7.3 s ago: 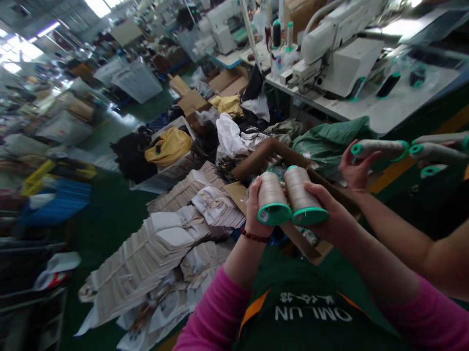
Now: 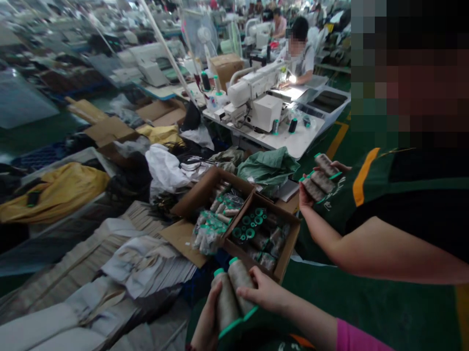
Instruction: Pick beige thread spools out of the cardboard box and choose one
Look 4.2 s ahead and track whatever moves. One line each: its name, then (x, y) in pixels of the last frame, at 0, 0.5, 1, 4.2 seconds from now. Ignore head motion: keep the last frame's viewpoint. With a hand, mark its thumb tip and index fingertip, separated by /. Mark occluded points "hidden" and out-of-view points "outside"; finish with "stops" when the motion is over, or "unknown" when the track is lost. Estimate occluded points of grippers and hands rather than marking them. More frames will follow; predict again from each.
beige thread spool with green base: (226, 303) (201, 294) (193, 275) (206, 217)
beige thread spool with green base: (243, 288) (216, 282) (208, 267) hidden
left hand: (225, 282)/(237, 278) (195, 280)/(203, 271) (188, 263)/(196, 261) (209, 214)/(206, 214)
right hand: (240, 294)/(246, 279) (211, 283)/(219, 279) (202, 263)/(208, 262) unknown

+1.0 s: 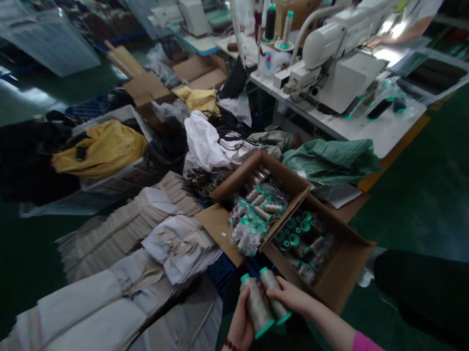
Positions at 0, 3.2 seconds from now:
beige thread spool with green base: (256, 305) (253, 212)
left hand: (250, 285)/(256, 281) (256, 209)/(251, 207)

